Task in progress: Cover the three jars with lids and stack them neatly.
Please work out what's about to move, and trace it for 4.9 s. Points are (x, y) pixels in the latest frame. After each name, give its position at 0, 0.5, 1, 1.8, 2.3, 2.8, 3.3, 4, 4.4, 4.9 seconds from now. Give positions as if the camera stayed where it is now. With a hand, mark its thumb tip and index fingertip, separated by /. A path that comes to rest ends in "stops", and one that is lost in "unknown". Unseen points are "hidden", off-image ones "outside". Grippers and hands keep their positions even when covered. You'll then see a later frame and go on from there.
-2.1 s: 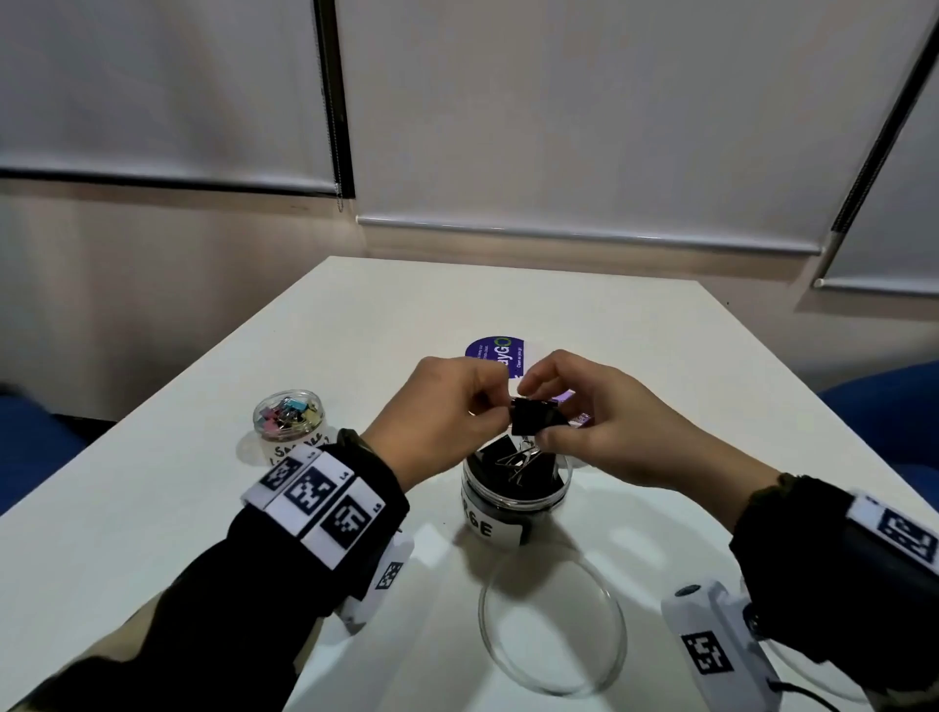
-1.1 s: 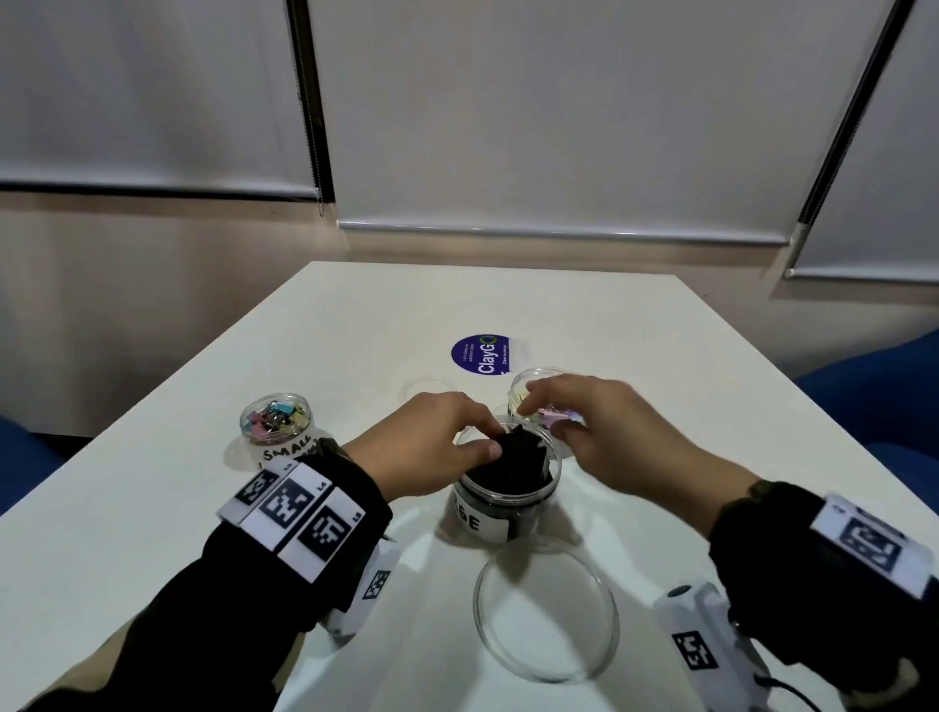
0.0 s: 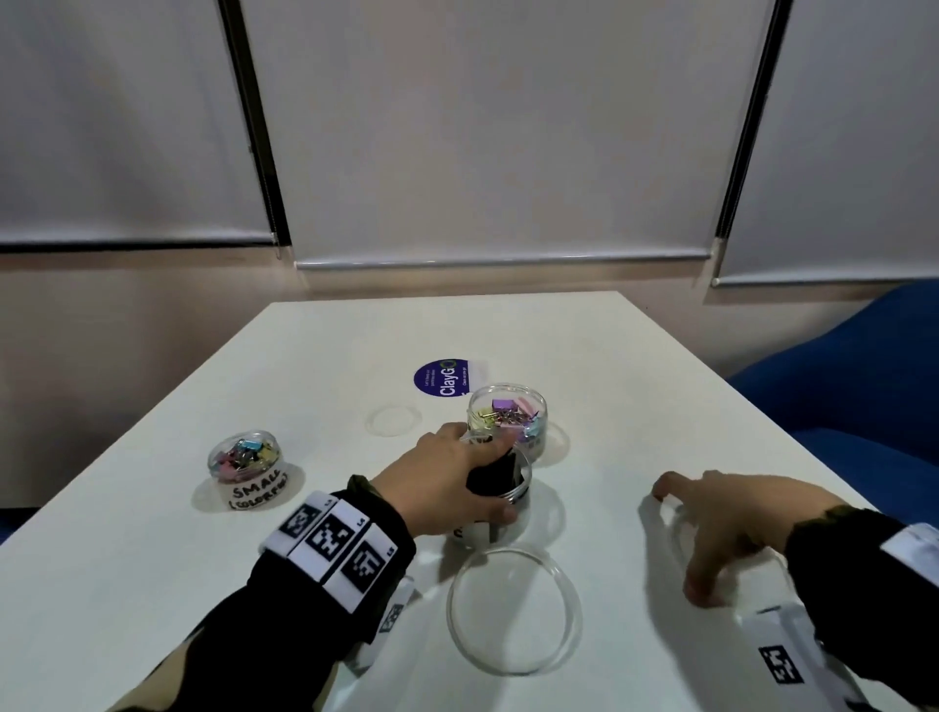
clear jar labeled LARGE: (491, 499) (481, 501) (459, 515) (389, 417) (292, 457) (285, 467) (470, 433) (645, 478) stops
large translucent lid: (726, 558) (491, 429) (443, 461) (418, 393) (307, 425) (317, 433) (481, 380) (599, 428) (656, 452) (656, 452)
medium clear lid: (512, 609) (512, 609) (512, 609) (512, 609) (512, 609) (512, 609) (512, 609) (519, 609) (511, 516) (581, 404)
left hand: (517, 514)/(520, 429) (472, 512)/(460, 415) (448, 499)/(447, 484) (376, 357)/(448, 383) (326, 391)/(398, 444) (306, 400)/(372, 439) (437, 416)/(402, 382) (480, 548)/(468, 549) (491, 451)/(490, 472) (546, 446)/(492, 388)
right hand: (703, 601)/(652, 502) (480, 464)/(537, 414) (440, 525)/(433, 432) (394, 437)/(416, 350) (340, 473)/(314, 371) (320, 434)/(324, 370) (444, 401)/(451, 341) (562, 513)/(569, 447) (552, 491)/(537, 482) (626, 401)/(602, 385)

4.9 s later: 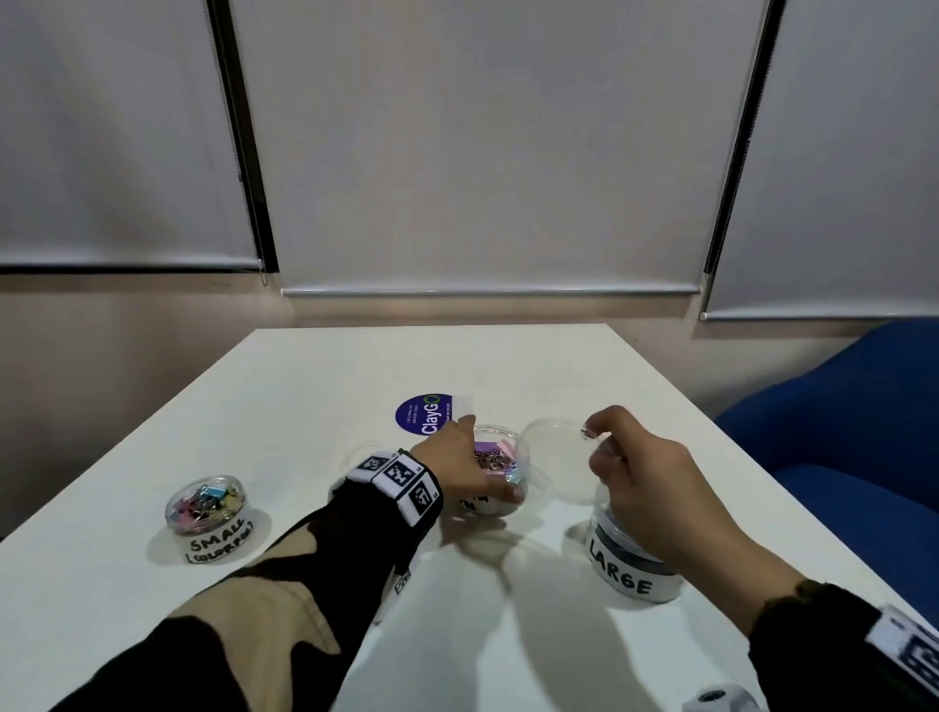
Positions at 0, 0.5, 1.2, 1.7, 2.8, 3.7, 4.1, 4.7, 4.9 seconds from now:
clear jar labeled LARGE: (637, 558) (637, 558) (637, 558) (637, 558) (637, 558) (638, 559) (528, 520) (456, 504) (456, 504)
clear jar labeled MEDIUM: (491, 471) (476, 519) (461, 516) (355, 452) (483, 447) (644, 496) (532, 458) (460, 445) (456, 442)
medium clear lid: (562, 458) (488, 483) (466, 478) (375, 429) (507, 429) (650, 453) (532, 424) (457, 411) (454, 410)
left hand: (526, 497)/(474, 429) (437, 570)/(439, 478) (371, 508)/(362, 509) (298, 395)/(386, 428) (454, 381)/(503, 407) (632, 532)/(602, 454) (535, 501)/(503, 434) (431, 490)/(406, 430) (394, 498)/(377, 446)
right hand: (608, 456)/(583, 439) (518, 456)/(504, 421) (419, 520)/(435, 455) (312, 422)/(335, 382) (459, 366)/(460, 364) (657, 453)/(667, 429) (539, 423)/(562, 393) (448, 423)/(488, 381) (445, 423)/(481, 381)

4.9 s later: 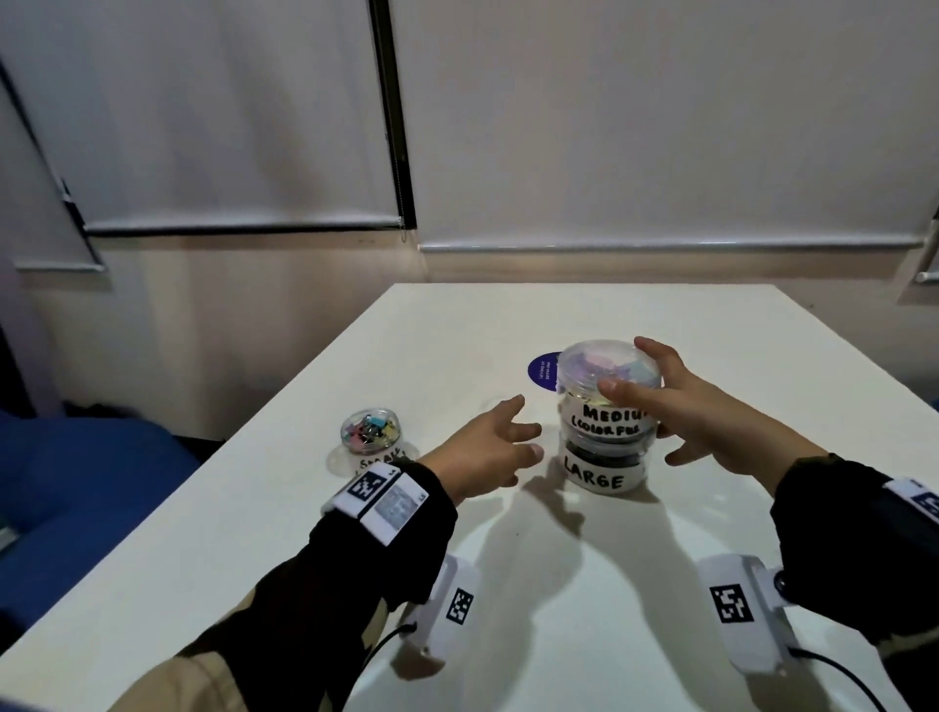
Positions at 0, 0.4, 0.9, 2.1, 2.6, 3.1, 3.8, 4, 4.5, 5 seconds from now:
clear jar labeled SMALL: (373, 440) (373, 440) (377, 443) (364, 459) (365, 433) (405, 420) (508, 459) (545, 425) (600, 410) (621, 354)
small clear lid: (506, 410) (506, 410) hidden (464, 440) (395, 363) (414, 382) (523, 408) (552, 395) (589, 355) (617, 323)
left hand: (538, 448)/(518, 396) (410, 413)/(412, 392) (394, 450)/(365, 410) (385, 482)/(363, 438) (396, 447)/(370, 408) (447, 464)/(436, 412) (543, 481)/(550, 460) (601, 460)/(578, 438) (646, 435)/(605, 381) (668, 349)/(614, 299)
right hand: (599, 378)/(635, 338) (548, 323)/(568, 300) (477, 418)/(479, 387) (444, 461)/(452, 419) (367, 357)/(426, 370) (383, 381)/(368, 358) (522, 396)/(465, 386) (559, 387)/(509, 368) (588, 358)/(594, 367) (684, 478)/(704, 450)

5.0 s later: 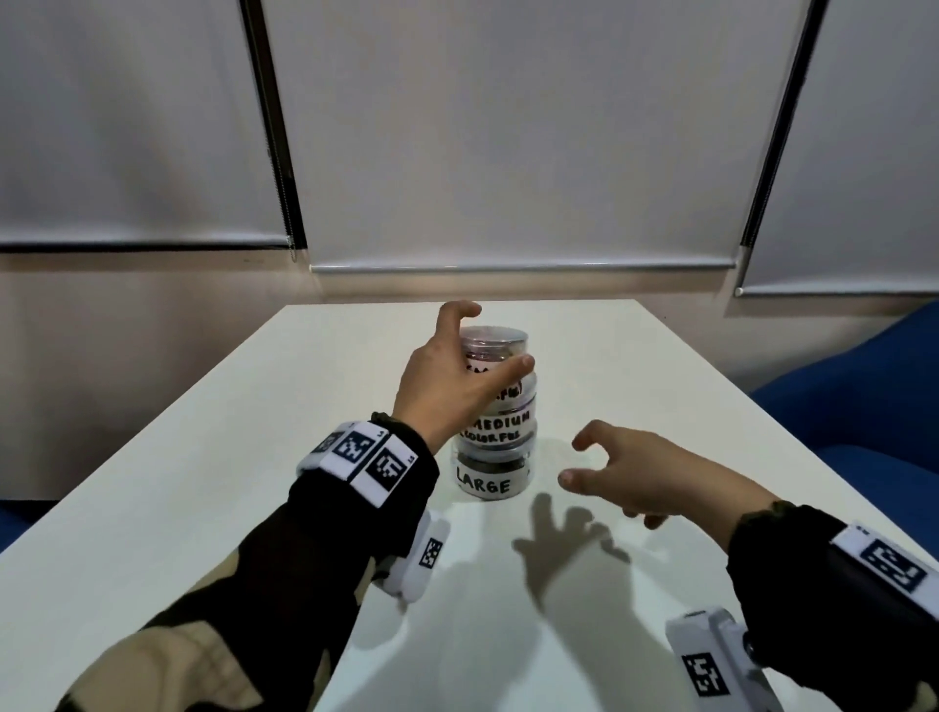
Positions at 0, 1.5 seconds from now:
left hand: (533, 359)/(488, 316) (498, 411)/(487, 321)
right hand: (557, 475)/(574, 447) (509, 409)/(496, 324)

